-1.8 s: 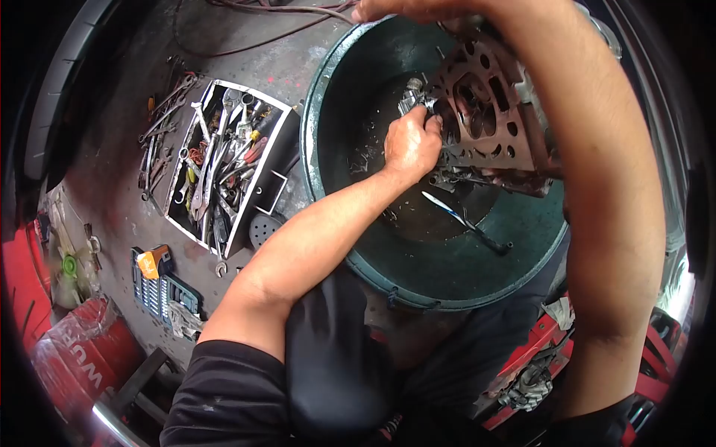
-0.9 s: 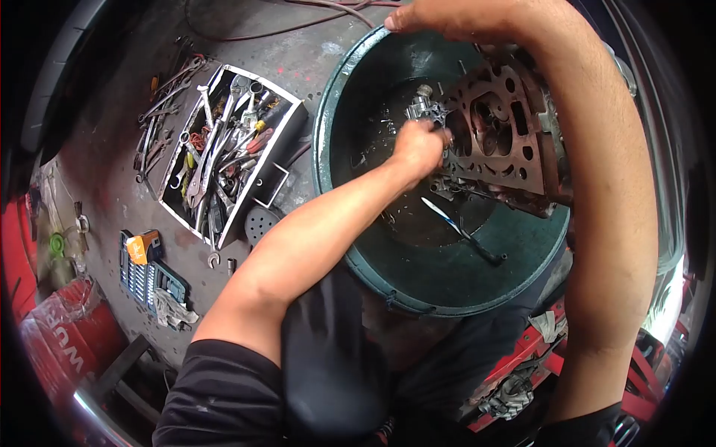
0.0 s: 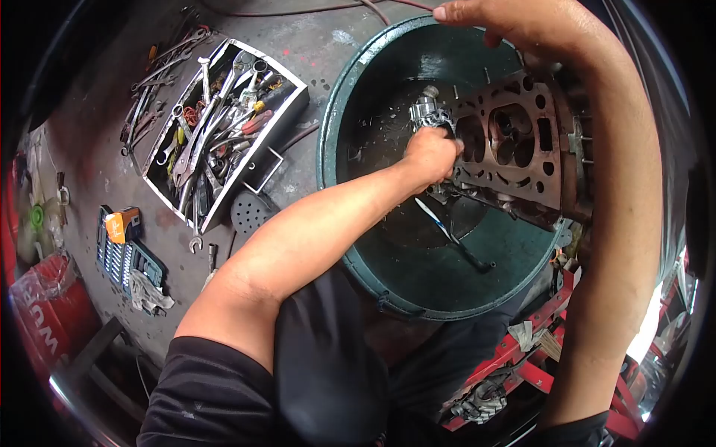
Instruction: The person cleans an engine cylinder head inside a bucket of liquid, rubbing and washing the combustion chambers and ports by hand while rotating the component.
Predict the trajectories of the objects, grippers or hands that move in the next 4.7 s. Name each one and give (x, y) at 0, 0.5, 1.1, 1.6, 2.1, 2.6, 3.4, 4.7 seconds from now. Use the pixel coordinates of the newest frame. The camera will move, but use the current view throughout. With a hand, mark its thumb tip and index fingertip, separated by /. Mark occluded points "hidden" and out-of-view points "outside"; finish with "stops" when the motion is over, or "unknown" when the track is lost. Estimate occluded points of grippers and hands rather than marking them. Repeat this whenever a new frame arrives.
metal engine cylinder head: (509, 143) (496, 143) (504, 145) (511, 149) (528, 148) (497, 144) (506, 141) (503, 144)
left hand: (459, 143)/(454, 153) (455, 137)/(445, 145) (439, 173)/(461, 139) (398, 114)/(391, 109) (444, 127)/(433, 120) (462, 164)/(457, 141) (447, 168)/(459, 150) (450, 161)/(456, 152)
right hand: (457, 16)/outside (443, 10)/outside (447, 15)/outside (462, 15)/outside (488, 25)/(482, 7) (447, 19)/outside (456, 14)/(462, 1) (452, 15)/outside

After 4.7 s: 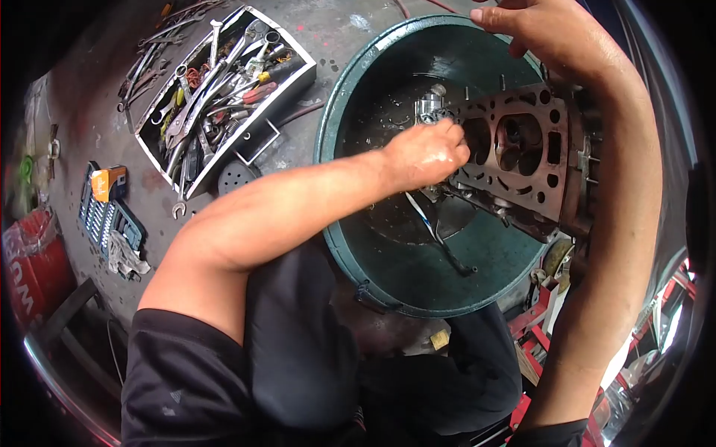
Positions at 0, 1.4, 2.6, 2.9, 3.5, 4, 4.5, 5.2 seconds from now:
small scouring pad: hidden hidden hidden hidden hidden (413, 63) (428, 75) hidden
left hand: (450, 160)/(457, 152) (458, 161)/(464, 143) (446, 160)/(455, 150) (447, 164)/(456, 149) (451, 164)/(454, 154) (417, 74)/(413, 51) (422, 92)/(417, 71) (463, 183)/(472, 150)
right hand: (488, 17)/outside (482, 8)/outside (492, 7)/outside (492, 6)/outside (490, 15)/(491, 2) (412, 187)/(402, 142) (361, 179)/(366, 173) (509, 178)/(502, 161)

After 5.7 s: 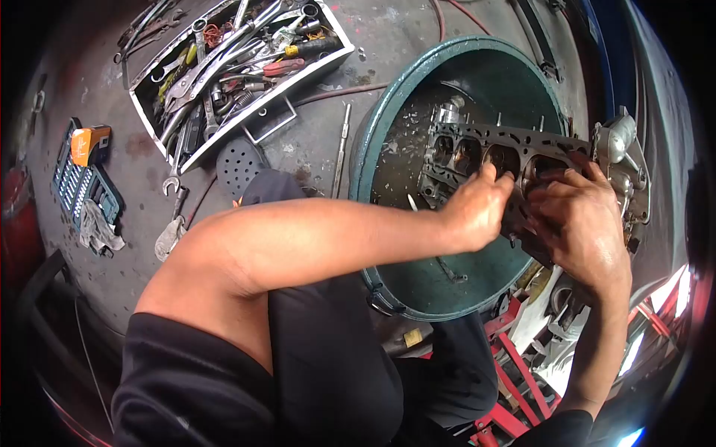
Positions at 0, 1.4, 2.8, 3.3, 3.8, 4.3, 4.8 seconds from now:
left hand: (487, 200)/(495, 181) (517, 207)/(535, 182) (503, 202)/(510, 175) (512, 206)/(516, 185) (513, 204)/(517, 183) (508, 203)/(512, 184) (432, 100)/(426, 101)
right hand: (543, 223)/(545, 209) (624, 140)/(629, 149) (624, 135)/(630, 143) (621, 133)/(629, 144) (622, 138)/(628, 146) stops

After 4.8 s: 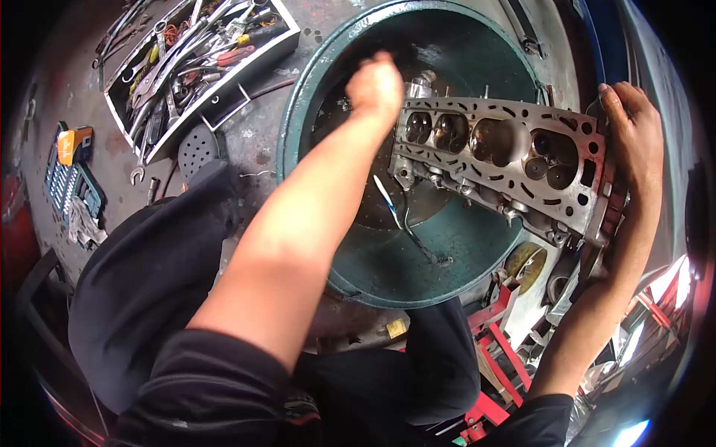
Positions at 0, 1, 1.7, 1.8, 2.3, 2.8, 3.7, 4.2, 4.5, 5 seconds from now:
metal engine cylinder head: (506, 154) (503, 153) (503, 155) (504, 156) (506, 155) (505, 155) (506, 154) (506, 156) (517, 160) (551, 199)
left hand: (383, 70)/(381, 74) (482, 172)/(486, 144) (470, 168)/(470, 156) (468, 172)/(472, 156) (464, 165)/(477, 147) (468, 162)/(481, 146) (478, 177)/(484, 158) (466, 166)/(472, 153) (424, 139)/(424, 130) (380, 144)/(379, 138)
right hand: (602, 89)/(613, 103) (605, 84)/(615, 101) (606, 88)/(615, 104) (606, 87)/(616, 103) (605, 86)/(614, 99) (604, 85)/(615, 102) (606, 88)/(614, 101) (605, 87)/(614, 98) (607, 89)/(612, 95) (624, 129)/(617, 110)

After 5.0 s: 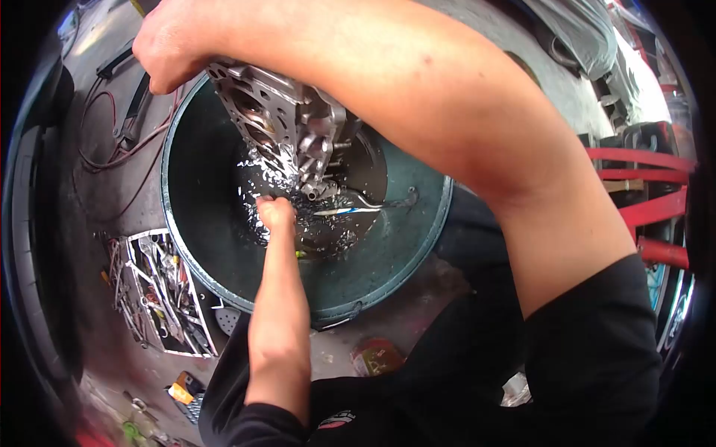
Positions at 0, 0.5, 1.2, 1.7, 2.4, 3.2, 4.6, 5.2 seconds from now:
metal engine cylinder head: (285, 117) (273, 129) (259, 142) (261, 142) (258, 145) (264, 139) (265, 141) (271, 135)
small scouring pad: hidden hidden (275, 137) (271, 141) (268, 141) (271, 140) (264, 148) hidden

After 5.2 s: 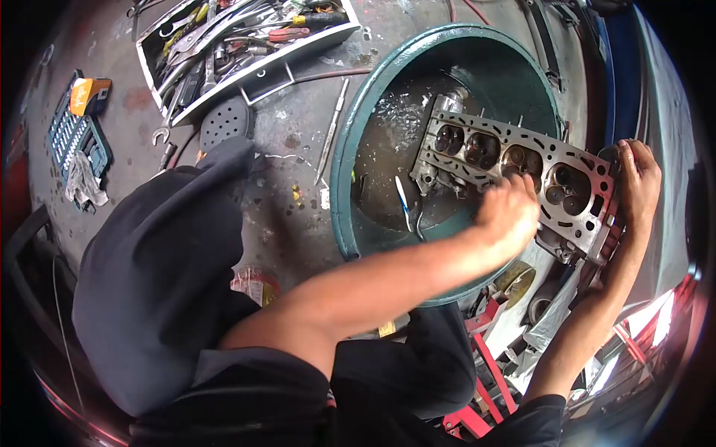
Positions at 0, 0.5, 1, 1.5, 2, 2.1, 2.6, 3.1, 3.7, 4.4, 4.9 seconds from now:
metal engine cylinder head: (526, 179) (527, 180) (530, 180) (534, 183) (532, 181) (534, 182) (543, 185) (537, 181) (534, 182) (535, 181) (539, 185)
left hand: (506, 196)/(508, 168) (509, 198)/(511, 174) (420, 84)/(413, 75) (500, 154)/(500, 135) (506, 170)/(525, 154) (505, 169)/(520, 153) (505, 166)/(523, 153) (510, 177)/(528, 159) (507, 173)/(528, 161) (508, 169)/(528, 155) (422, 80)/(420, 79)

